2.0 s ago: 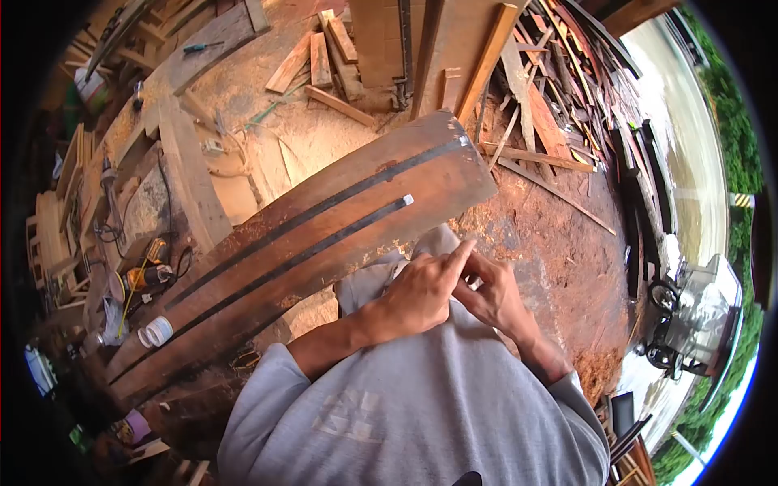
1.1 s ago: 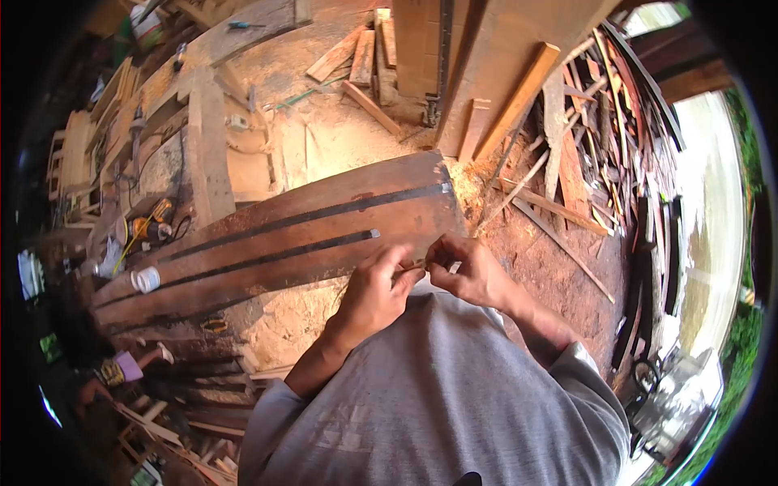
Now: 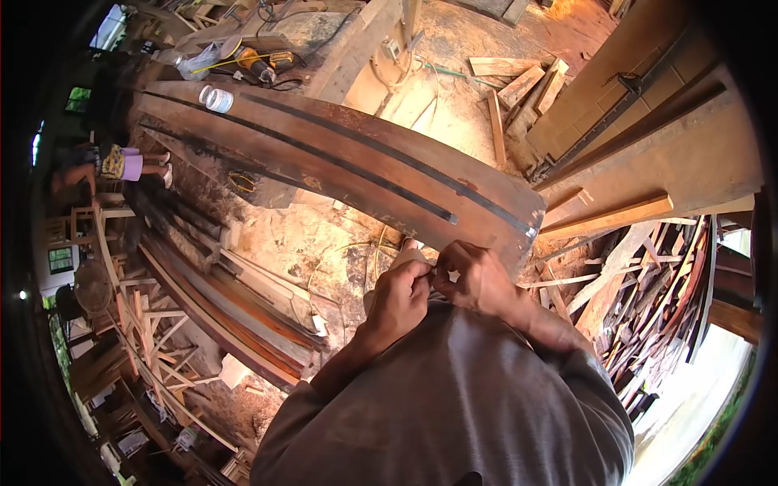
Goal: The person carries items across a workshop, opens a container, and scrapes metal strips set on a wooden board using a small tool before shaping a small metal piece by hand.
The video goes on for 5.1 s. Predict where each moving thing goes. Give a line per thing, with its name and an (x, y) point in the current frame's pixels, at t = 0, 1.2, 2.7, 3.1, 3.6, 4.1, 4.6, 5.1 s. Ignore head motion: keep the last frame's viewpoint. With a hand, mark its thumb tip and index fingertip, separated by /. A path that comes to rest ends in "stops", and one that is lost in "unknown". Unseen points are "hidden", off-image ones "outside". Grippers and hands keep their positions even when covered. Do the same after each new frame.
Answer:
small brass metal clip: (433, 271) (396, 227) (452, 221) (452, 220) (457, 230) (473, 257) (466, 285) (463, 280)
left hand: (427, 273)/(430, 267) (396, 238)/(402, 235) (449, 219)/(436, 237) (450, 218)/(439, 235) (450, 229)/(453, 226) (467, 250)/(470, 251) (465, 272)/(460, 276) (461, 273)/(454, 275)
right hand: (446, 270)/(448, 263) (481, 223)/(477, 222) (460, 218)/(468, 218) (461, 217)/(468, 218) (470, 234)/(470, 229) (487, 265)/(486, 257) (478, 288)/(477, 276) (471, 282)/(472, 272)

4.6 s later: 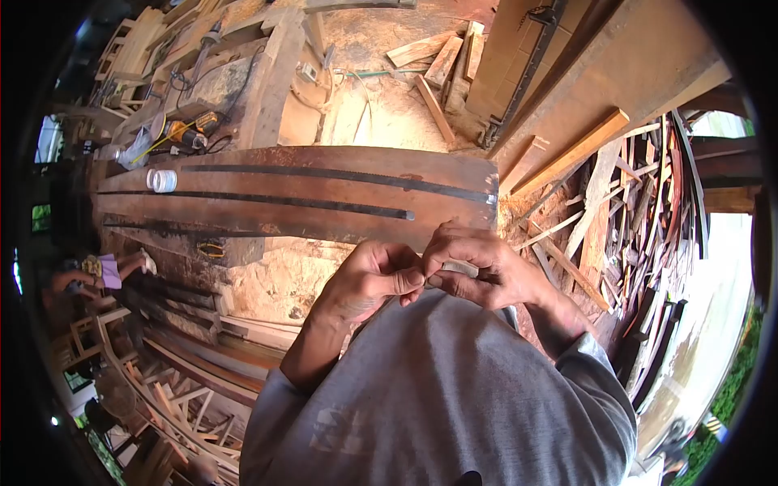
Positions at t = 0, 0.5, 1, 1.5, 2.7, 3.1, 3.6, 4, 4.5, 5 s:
small brass metal clip: (425, 279) (423, 275) (431, 233) (418, 239) (431, 255) (430, 247) (436, 233) (442, 232) (439, 233) (435, 275)
left hand: (421, 268)/(420, 272) (418, 269)/(414, 273) (416, 249)/(406, 224) (412, 241)/(408, 227) (424, 262)/(428, 254) (425, 254)/(426, 249) (430, 239)/(432, 237) (437, 238)/(435, 234) (430, 248)/(428, 243) (427, 282)/(420, 276)
right hand: (439, 278)/(431, 268) (430, 275)/(428, 265) (443, 239)/(441, 231) (423, 242)/(425, 235) (444, 259)/(437, 247) (445, 252)/(442, 241) (451, 229)/(446, 224) (454, 231)/(453, 222) (453, 249)/(449, 234) (448, 272)/(438, 263)

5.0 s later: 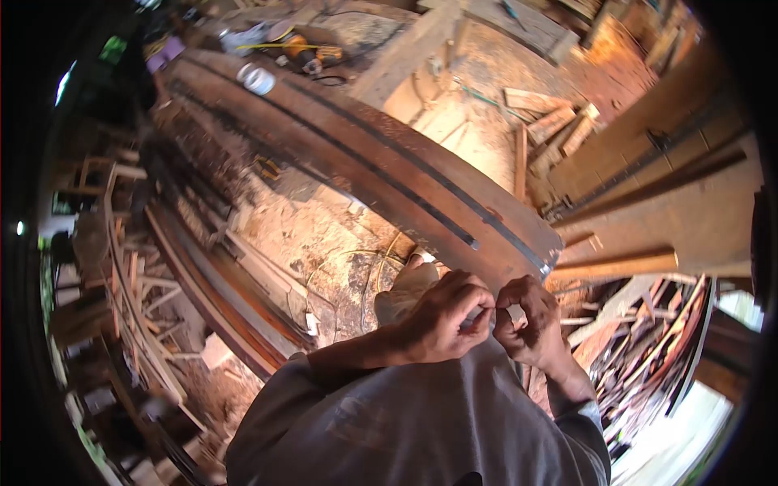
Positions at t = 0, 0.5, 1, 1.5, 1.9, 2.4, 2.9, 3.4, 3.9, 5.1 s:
yellow and black pliers: (265, 168) (265, 168) (265, 168) (265, 168) (265, 168) (258, 158) (251, 149) (251, 130) (256, 126) (255, 120)
small brass metal clip: (495, 309) (435, 332) (232, 283) (230, 185) (235, 138) (266, 119) (260, 112) stops
left hand: (484, 311)/(487, 304) (428, 339)/(425, 330) (229, 288)/(226, 277) (188, 232)/(202, 218) (232, 137)/(236, 134) (267, 117)/(270, 114) (257, 116)/(260, 110) (259, 118)/(263, 112) (254, 121)/(261, 115) (255, 118)/(258, 117)
right hand: (502, 311)/(503, 300) (447, 334)/(441, 327) (242, 283)/(233, 276) (188, 231)/(174, 225) (263, 153)/(265, 146) (260, 167)/(266, 153) (236, 150)/(255, 146) (237, 133)/(253, 123) (241, 130)/(254, 118) (244, 124)/(255, 112)

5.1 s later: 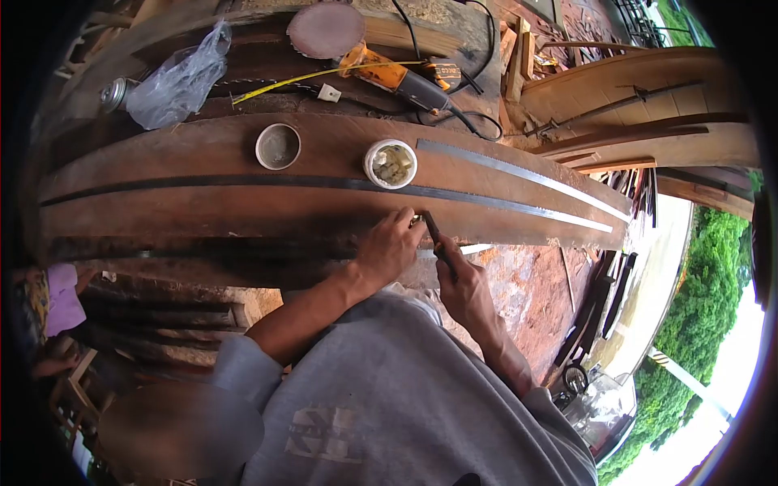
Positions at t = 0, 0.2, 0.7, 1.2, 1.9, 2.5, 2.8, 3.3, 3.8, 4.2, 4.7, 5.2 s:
yellow and black pliers: (438, 241) (445, 249) (433, 243) (434, 244) (433, 248) (442, 248) (434, 241) (433, 240) (451, 250) (448, 197) (457, 213) (457, 213)
small brass metal clip: (416, 219) (417, 218) (418, 219) (419, 218) (420, 219) (420, 219) (420, 218) (419, 217) (420, 219) (392, 247) (380, 267) (372, 271)
left hand: (413, 233)/(415, 229) (409, 239)/(416, 228) (410, 239)/(417, 227) (412, 238)/(414, 233) (415, 238)/(415, 234) (413, 239)/(418, 230) (413, 239)/(420, 229) (412, 239)/(418, 232) (414, 235)/(421, 225) (388, 260)/(391, 249) (368, 273)/(372, 259) (363, 285)/(366, 273)
right hand: (445, 261)/(446, 232) (449, 272)/(451, 243) (437, 267)/(440, 239) (439, 267)/(441, 239) (438, 270)/(443, 242) (445, 275)/(450, 248) (439, 271)/(444, 243) (439, 267)/(443, 241) (450, 275)/(458, 249) (451, 226)/(446, 204) (386, 259)/(387, 264) (372, 268)/(377, 261)

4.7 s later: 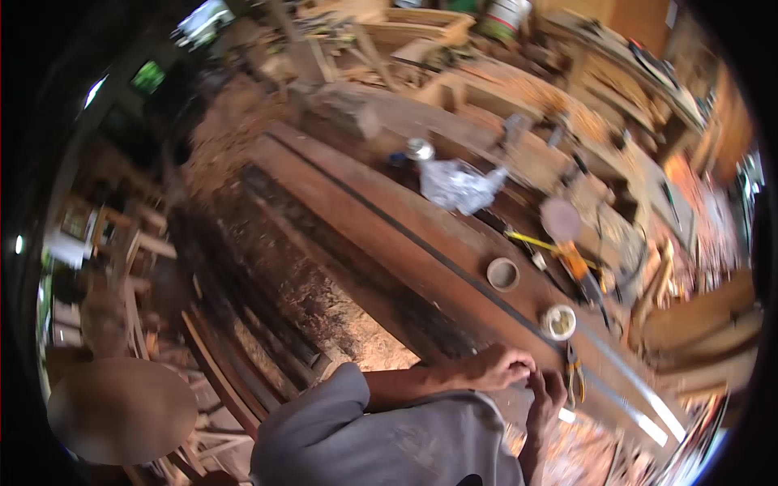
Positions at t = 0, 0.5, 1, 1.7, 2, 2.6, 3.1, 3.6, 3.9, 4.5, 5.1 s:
small brass metal clip: (531, 372) (529, 369) (534, 362) (545, 364) (544, 364) (548, 369) (551, 373) (555, 378) (553, 371) (547, 362) (541, 354)
left hand: (525, 370)/(530, 364) (524, 372)/(525, 368) (530, 360)/(531, 358) (542, 370)/(541, 362) (539, 371)/(541, 363) (529, 372)/(534, 368) (547, 372)/(546, 369) (557, 376)/(557, 371) (552, 376)/(560, 360) (545, 363)/(547, 361) (539, 352)/(537, 353)
right hand: (538, 368)/(533, 374) (530, 367)/(531, 368) (531, 367)/(533, 359) (548, 373)/(549, 365) (547, 375)/(549, 368) (537, 377)/(536, 379) (561, 375)/(548, 377) (563, 377)/(554, 382) (559, 374)/(551, 377) (548, 375)/(562, 372) (540, 365)/(544, 355)

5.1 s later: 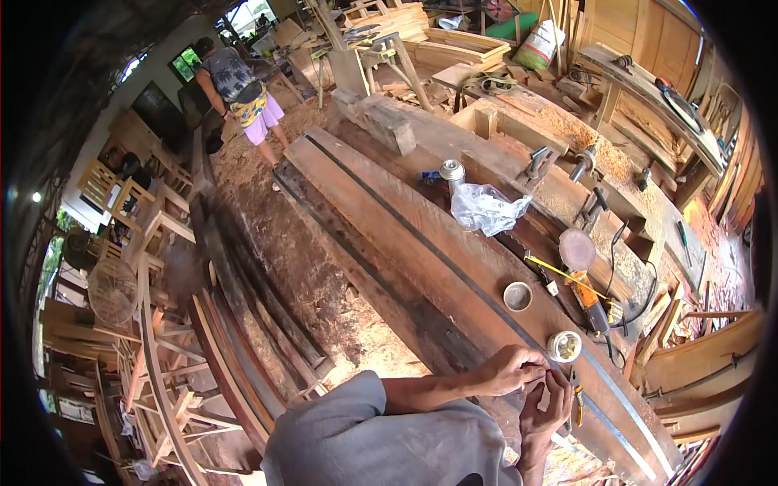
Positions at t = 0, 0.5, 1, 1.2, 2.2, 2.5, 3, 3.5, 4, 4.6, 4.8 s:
small brass metal clip: (546, 371) (546, 377) (547, 384) (548, 384) (544, 380) (547, 374) (538, 387) stops
small brass metal clip: hidden hidden hidden hidden hidden hidden hidden (516, 352) (515, 334) stops
left hand: (544, 368)/(542, 370) (535, 373)/(542, 368) (543, 381)/(549, 369) (546, 376)/(553, 361) (543, 369)/(550, 353) (540, 373)/(547, 359) (536, 373)/(544, 359) (518, 349)/(526, 336) (537, 364)/(540, 357) (536, 379)/(538, 376) (536, 373)/(537, 370)
right hand: (544, 381)/(549, 371) (540, 389)/(536, 387) (555, 386)/(551, 384) (548, 387)/(550, 385) (548, 382)/(545, 381) (543, 384)/(554, 378) (549, 386)/(545, 385) (543, 383)/(545, 380) (548, 383)/(547, 380) (543, 391)/(550, 390) (550, 385)/(556, 386)

